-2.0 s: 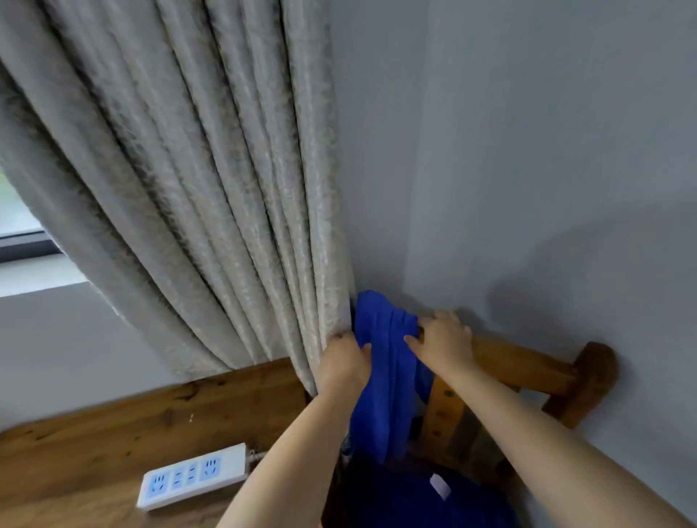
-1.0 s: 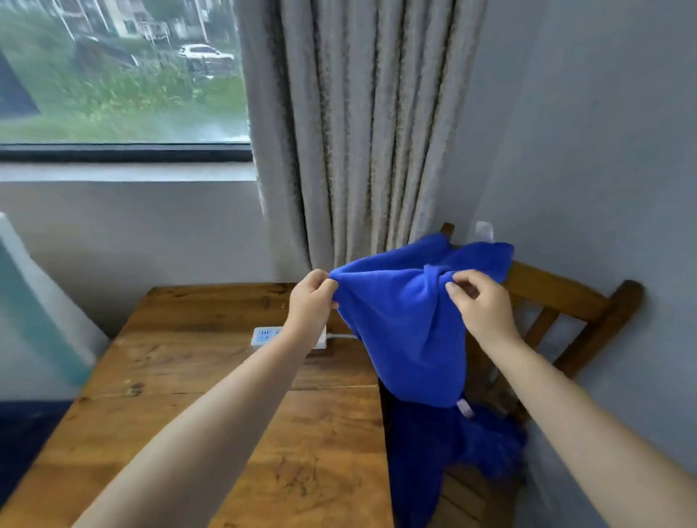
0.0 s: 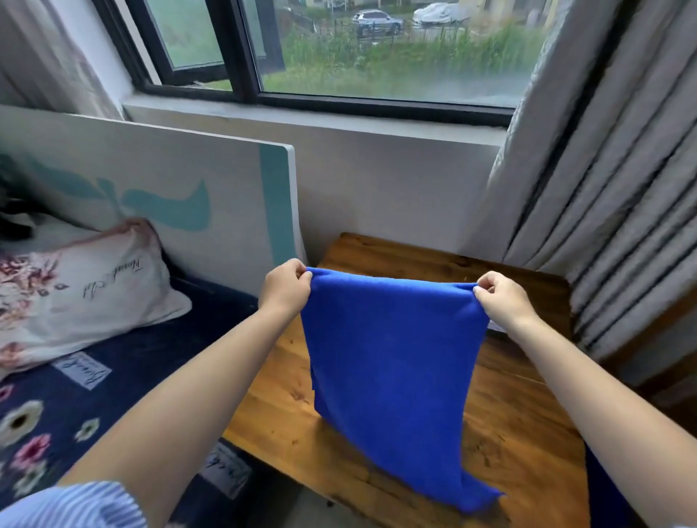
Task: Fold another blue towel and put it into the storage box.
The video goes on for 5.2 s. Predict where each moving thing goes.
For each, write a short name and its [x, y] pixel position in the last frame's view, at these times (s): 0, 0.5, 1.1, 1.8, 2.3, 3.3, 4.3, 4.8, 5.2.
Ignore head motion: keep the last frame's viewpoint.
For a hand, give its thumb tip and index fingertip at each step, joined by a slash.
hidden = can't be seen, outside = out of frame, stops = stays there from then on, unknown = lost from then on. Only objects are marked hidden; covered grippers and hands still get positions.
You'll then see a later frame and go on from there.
blue towel: [392, 376] [382, 365] [382, 379] [382, 382] [383, 389] [399, 398] [360, 221] [351, 284] [349, 366]
left hand: [302, 268]/[304, 275] [313, 343]/[312, 344] [296, 373]/[297, 376] [300, 370]/[296, 371] [299, 382]/[295, 381] [336, 411]/[331, 412] [300, 149]/[302, 149] [275, 283]/[272, 289] [244, 401]/[242, 400]
right hand: [479, 287]/[473, 292] [395, 397]/[388, 389] [409, 442]/[405, 418] [417, 430]/[414, 442] [410, 427]/[408, 442] [467, 414]/[461, 414] [436, 158]/[429, 161] [423, 308]/[418, 313] [426, 437]/[420, 437]

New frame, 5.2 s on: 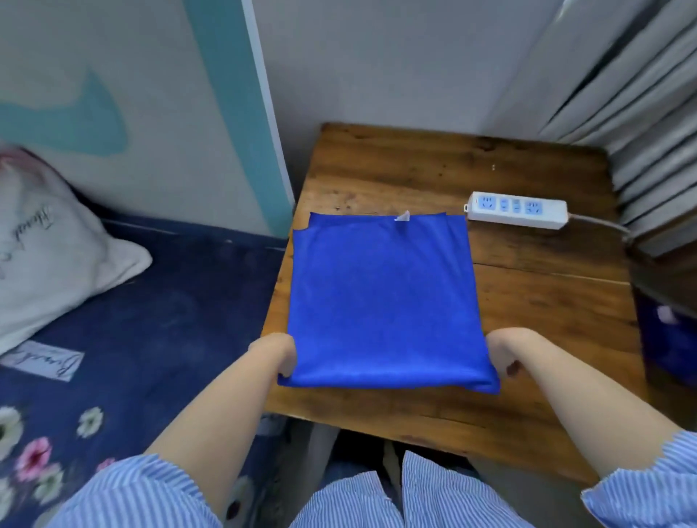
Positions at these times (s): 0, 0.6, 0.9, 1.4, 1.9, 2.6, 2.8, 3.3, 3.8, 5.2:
blue towel: [386, 303] [385, 316] [385, 316] [385, 318] [384, 318] [386, 310] [385, 307] [385, 305] [381, 305] [382, 147]
left hand: [280, 375]/[279, 376] [292, 288]/[291, 297] [310, 243]/[306, 250] [314, 233]/[314, 231] [301, 238]/[300, 242] [318, 216]/[313, 219] [321, 219]/[316, 222] [318, 213]/[312, 219] [311, 218]/[299, 221] [243, 83]/[239, 89]
right hand: [499, 369]/[500, 375] [444, 288]/[445, 294] [441, 242]/[438, 248] [444, 234]/[434, 223] [446, 224]/[443, 228] [465, 224]/[463, 230] [460, 227]/[458, 228] [447, 226]/[447, 235] [450, 214]/[449, 217] [612, 75]/[595, 74]

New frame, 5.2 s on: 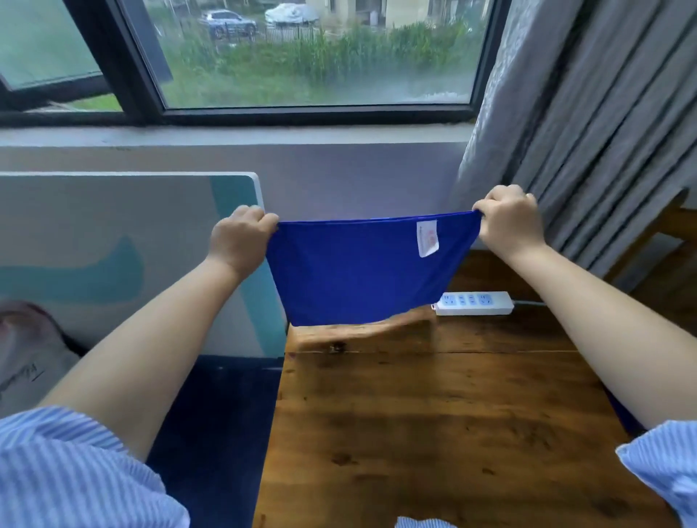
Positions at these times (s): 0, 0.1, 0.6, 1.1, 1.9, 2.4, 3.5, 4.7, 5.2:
blue towel: [365, 270] [359, 263] [375, 309] [346, 229] [367, 361] [370, 382] [372, 392] [375, 411] [374, 420]
left hand: [264, 240]/[262, 244] [254, 217]/[256, 220] [242, 239]/[253, 237] [239, 203]/[249, 188] [281, 422]/[285, 429] [285, 470]/[296, 469] [328, 328]/[319, 311] [274, 419]/[286, 405] [287, 463]/[294, 456]
right hand: [494, 216]/[485, 216] [499, 198]/[491, 199] [476, 216]/[464, 217] [458, 178]/[449, 176] [470, 416]/[463, 416] [466, 455]/[458, 452] [382, 322]/[382, 307] [454, 378]/[445, 373] [485, 469]/[469, 459]

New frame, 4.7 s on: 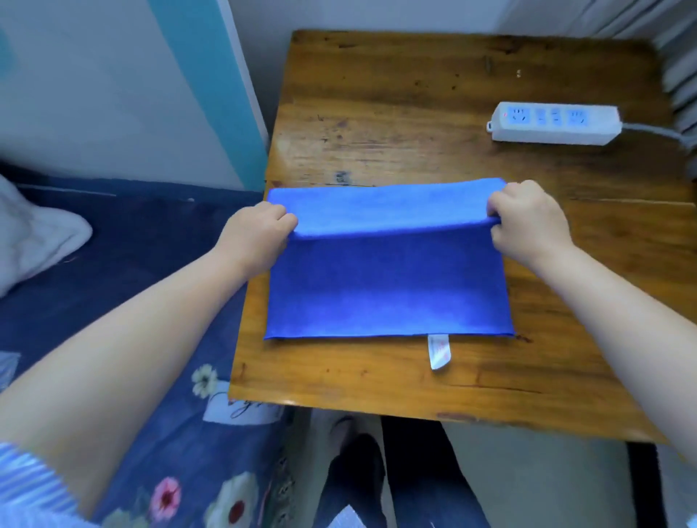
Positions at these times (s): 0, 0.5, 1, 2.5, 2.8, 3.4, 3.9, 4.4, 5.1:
blue towel: [388, 261] [385, 272] [387, 279] [389, 291] [389, 291] [405, 290] [460, 282] [480, 279] [453, 300]
left hand: [252, 263]/[266, 247] [272, 314]/[281, 306] [283, 333]/[290, 323] [332, 259]/[315, 228] [316, 252]/[297, 226] [450, 244]/[447, 218] [510, 202]/[532, 201] [474, 178]/[484, 186] [374, 281]/[380, 284]
right hand: [513, 227]/[501, 219] [525, 338]/[510, 328] [508, 338]/[497, 343] [396, 249]/[402, 219] [487, 246]/[503, 221] [478, 326]/[511, 314] [555, 292]/[575, 285] [592, 269]/[599, 256] [477, 358]/[457, 365]

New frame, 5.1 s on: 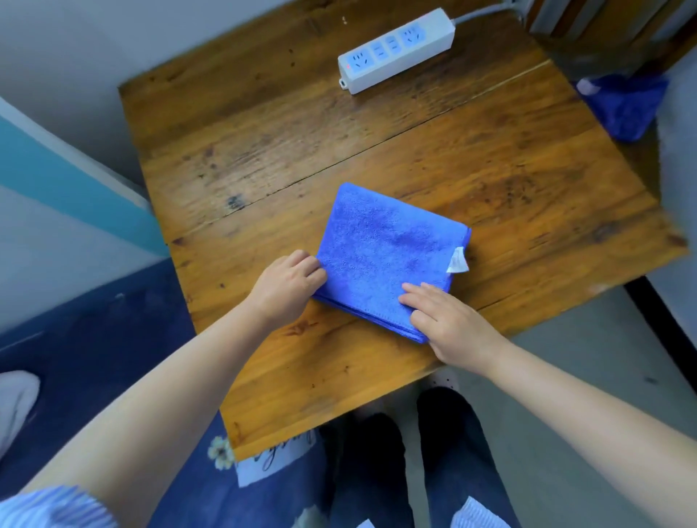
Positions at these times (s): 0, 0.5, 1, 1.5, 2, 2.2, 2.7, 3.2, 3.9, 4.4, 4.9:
blue towel: [390, 259] [391, 266] [391, 266] [391, 266] [378, 278] [309, 325] hidden hidden hidden outside outside
left hand: [306, 283]/[313, 282] [321, 284]/[313, 278] [343, 295]/[326, 279] [317, 277]/[298, 276] [318, 324]/[309, 328] [252, 396]/[246, 404] unknown
right hand: [425, 303]/[413, 318] [406, 266]/[400, 264] [359, 239]/[372, 224] [367, 200]/[358, 174] [347, 231]/[340, 221] [291, 273]/[276, 267] unknown

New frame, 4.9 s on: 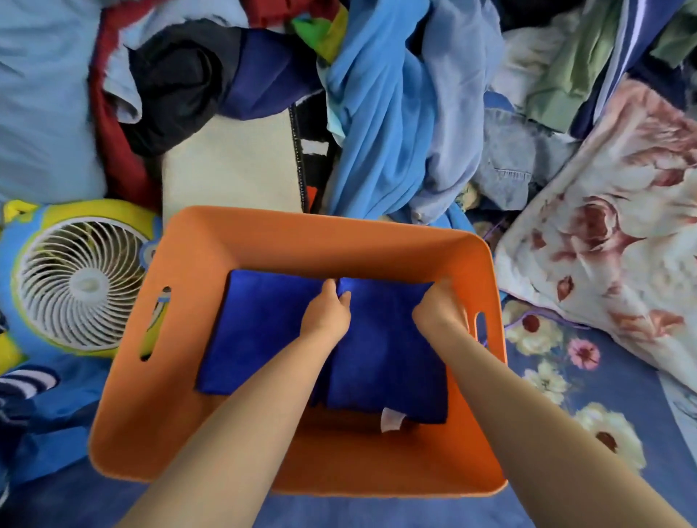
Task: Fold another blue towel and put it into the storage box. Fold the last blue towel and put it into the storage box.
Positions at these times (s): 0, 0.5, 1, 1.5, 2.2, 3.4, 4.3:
left hand: [344, 288]/[333, 283] [363, 324]/[352, 313] [360, 312]/[358, 279] [392, 245]/[391, 196] unknown
right hand: [428, 300]/[435, 286] [397, 325]/[404, 321] [395, 307]/[407, 280] [567, 211]/[532, 156] unknown

